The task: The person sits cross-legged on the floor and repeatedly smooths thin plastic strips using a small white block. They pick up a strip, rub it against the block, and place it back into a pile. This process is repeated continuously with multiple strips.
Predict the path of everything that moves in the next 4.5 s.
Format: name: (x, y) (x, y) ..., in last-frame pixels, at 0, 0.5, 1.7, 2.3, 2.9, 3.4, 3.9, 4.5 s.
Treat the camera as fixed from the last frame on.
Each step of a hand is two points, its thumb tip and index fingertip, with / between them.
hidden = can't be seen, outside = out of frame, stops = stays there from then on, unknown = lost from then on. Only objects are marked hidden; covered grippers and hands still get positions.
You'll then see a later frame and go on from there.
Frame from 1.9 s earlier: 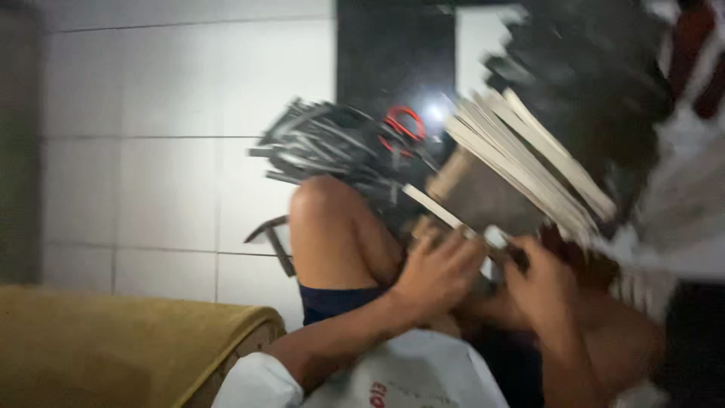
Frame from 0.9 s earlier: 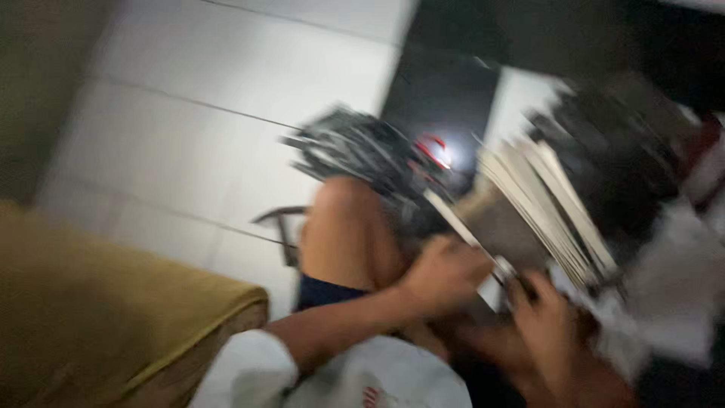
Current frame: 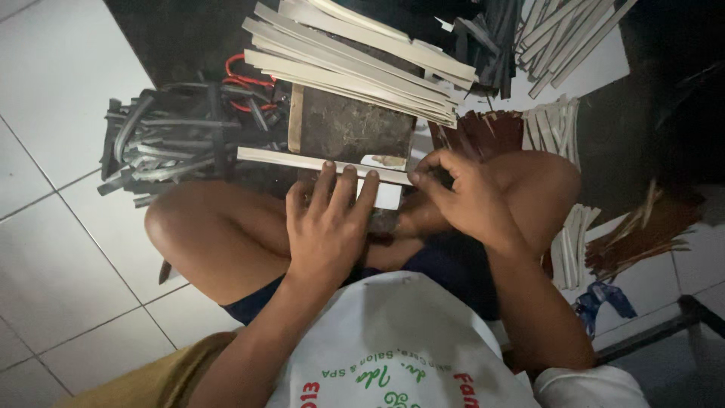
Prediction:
cream plastic strip: (325, 165) (332, 169) (341, 203) (377, 223) (505, 93) hidden hidden hidden
left hand: (366, 207)/(370, 174) (410, 223)/(396, 177) (405, 234)/(408, 232) (344, 203)/(348, 210) (430, 230)/(432, 152) (319, 224)/(325, 202) (300, 218)/(302, 199) (287, 194)/(271, 167)
right hand: (415, 176)/(418, 172) (426, 174)/(427, 166) (423, 235)/(418, 231) (461, 293)/(463, 296) (539, 213)/(537, 199) (528, 61)/(538, 44) outside (390, 152)/(374, 125)

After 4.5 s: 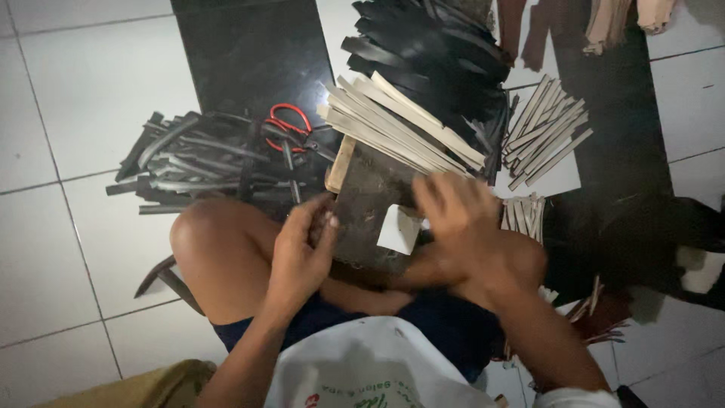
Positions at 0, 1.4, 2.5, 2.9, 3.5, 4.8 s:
cream plastic strip: hidden (420, 81) (349, 207) (349, 207) (358, 211) (384, 224)
left hand: (337, 219)/(327, 195) (328, 202)/(330, 191) (325, 201)/(331, 187) (333, 195)/(329, 186) (336, 198)/(334, 185) (357, 234)/(369, 211)
right hand: (427, 202)/(420, 179) (421, 97)/(427, 85) (354, 204)/(356, 201) (353, 204)/(357, 199) (362, 210)/(373, 207) (391, 225)/(399, 224)

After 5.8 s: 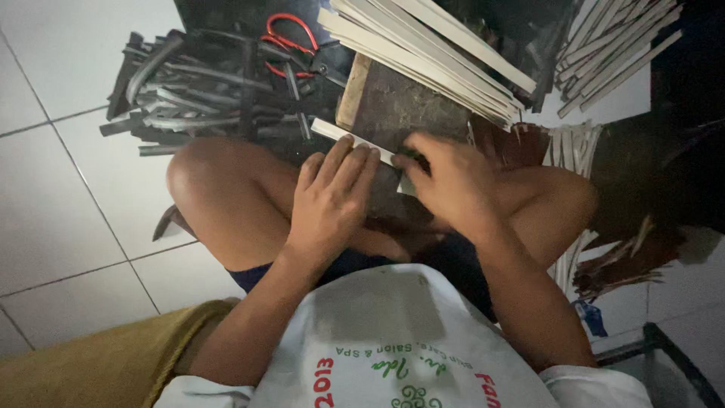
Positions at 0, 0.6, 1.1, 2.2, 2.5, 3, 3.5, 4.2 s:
cream plastic strip: (386, 158) (397, 161) (392, 158) (372, 152) stops
left hand: (361, 178)/(373, 150) (373, 178)/(385, 154) (394, 196)/(401, 160) (395, 197)/(407, 166) (400, 198)/(413, 167) (436, 229)/(431, 175) (452, 233)/(447, 184) (428, 220)/(445, 186)
right hand: (398, 159)/(408, 153) (417, 170)/(431, 164) (425, 170)/(438, 160) (429, 174)/(438, 162) (446, 179)/(452, 174) (453, 184)/(460, 179) (465, 185)/(464, 181) (454, 186)/(450, 192)

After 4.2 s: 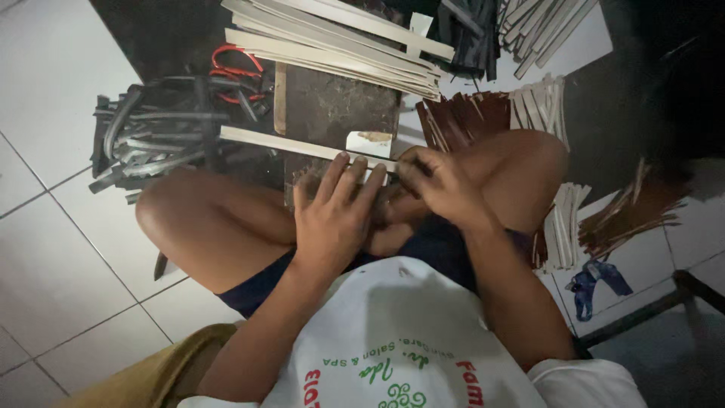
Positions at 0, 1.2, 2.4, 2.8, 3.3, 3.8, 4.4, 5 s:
cream plastic strip: (310, 150) (380, 202) hidden hidden hidden hidden hidden hidden
black plastic strip: hidden hidden hidden (308, 121) (331, 154) (331, 153) hidden hidden
cream plastic strip: hidden hidden hidden hidden hidden (321, 10) (323, 151) (316, 151)
left hand: (373, 204)/(377, 167) (297, 116)/(318, 140) (285, 181)/(294, 172) (272, 146)/(247, 121) (267, 144)/(257, 127) (274, 152)/(272, 138) (273, 150)/(278, 140) (269, 144)/(271, 137)
right hand: (398, 167)/(398, 173) (444, 276)/(439, 277) outside (360, 138)/(339, 118) (341, 27)/(336, 3) (337, 24)/(339, 6) (335, 152)/(331, 142) (327, 151)/(325, 143)

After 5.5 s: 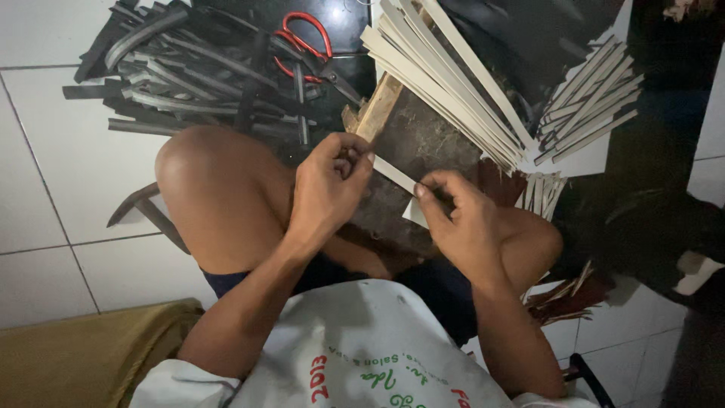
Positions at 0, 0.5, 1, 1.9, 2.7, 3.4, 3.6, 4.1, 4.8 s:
cream plastic strip: (410, 186) (413, 186) (419, 188) (436, 199) (411, 185) (405, 180) (405, 179) (407, 179) (388, 173)
left hand: (371, 157)/(365, 146) (372, 176)/(388, 163) (398, 209)/(409, 182) (410, 217)/(426, 188) (397, 209)/(408, 179) (405, 218)/(420, 187) (421, 231)/(437, 197) (428, 229)/(444, 201) (432, 248)/(442, 207)
right hand: (418, 188)/(424, 179) (421, 189)/(428, 180) (427, 194)/(438, 180) (450, 204)/(457, 204) (442, 201)/(449, 194) (448, 203)/(455, 200) (451, 205)/(457, 199) (459, 212)/(461, 205) (462, 216)/(463, 210)

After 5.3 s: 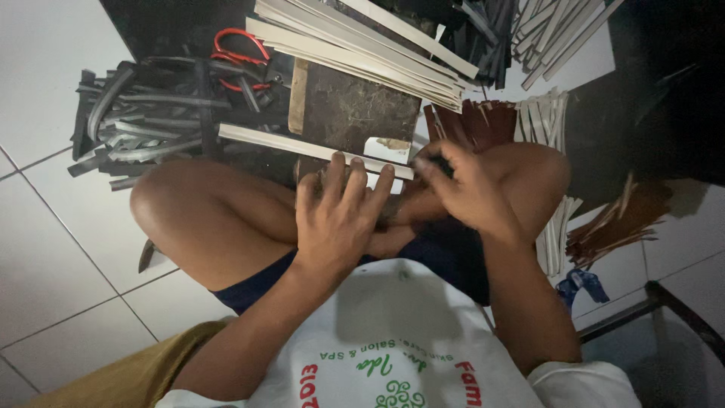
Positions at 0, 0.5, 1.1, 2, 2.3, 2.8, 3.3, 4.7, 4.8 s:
cream plastic strip: (316, 152) (315, 152) (334, 179) (445, 143) outside hidden hidden hidden hidden
black plastic strip: hidden hidden hidden hidden hidden hidden outside (356, 176) (349, 171)
cream plastic strip: (406, 31) (406, 31) (406, 31) (406, 31) (406, 31) (406, 31) (406, 31) (355, 166) (358, 168)
left hand: (406, 229)/(386, 166) (373, 202)/(386, 172) (359, 204)/(363, 211) (330, 120)/(348, 82) (364, 172)/(371, 160) (305, 195)/(315, 183) (300, 185)/(301, 168) (290, 157)/(292, 141) (290, 157)/(292, 140)
right hand: (415, 166)/(415, 162) (402, 171)/(415, 168) (404, 241)/(402, 241) (512, 236)/(511, 232) (632, 71)/(625, 68) outside (400, 5)/outside (380, 169)/(369, 148) (371, 175)/(368, 163)

